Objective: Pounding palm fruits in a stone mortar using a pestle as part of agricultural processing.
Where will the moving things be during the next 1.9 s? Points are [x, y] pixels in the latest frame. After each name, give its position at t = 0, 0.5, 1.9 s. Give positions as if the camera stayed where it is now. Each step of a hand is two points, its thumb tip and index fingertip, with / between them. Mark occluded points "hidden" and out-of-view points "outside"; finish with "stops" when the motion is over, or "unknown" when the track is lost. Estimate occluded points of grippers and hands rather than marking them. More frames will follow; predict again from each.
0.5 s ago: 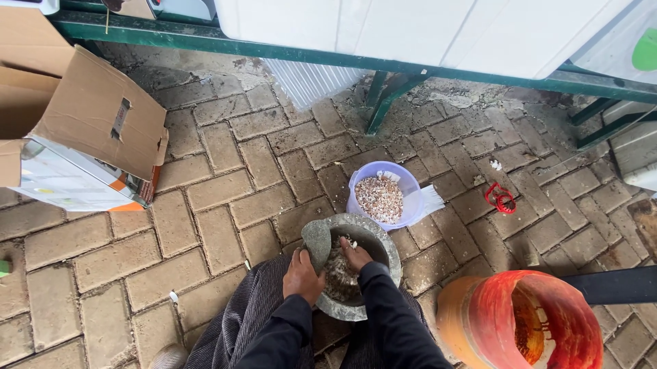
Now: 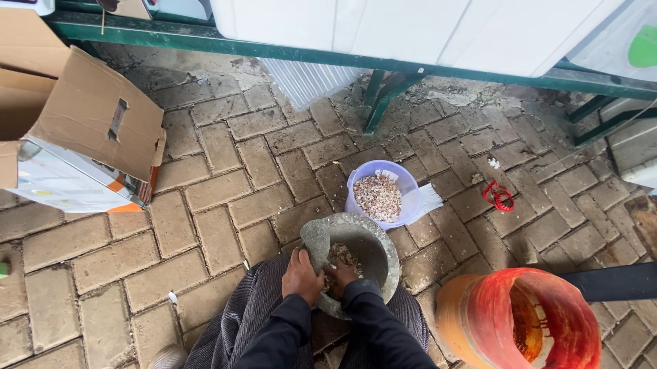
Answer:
right hand: [329, 286]/[324, 268] [336, 249]/[342, 251] [334, 280]/[334, 269]

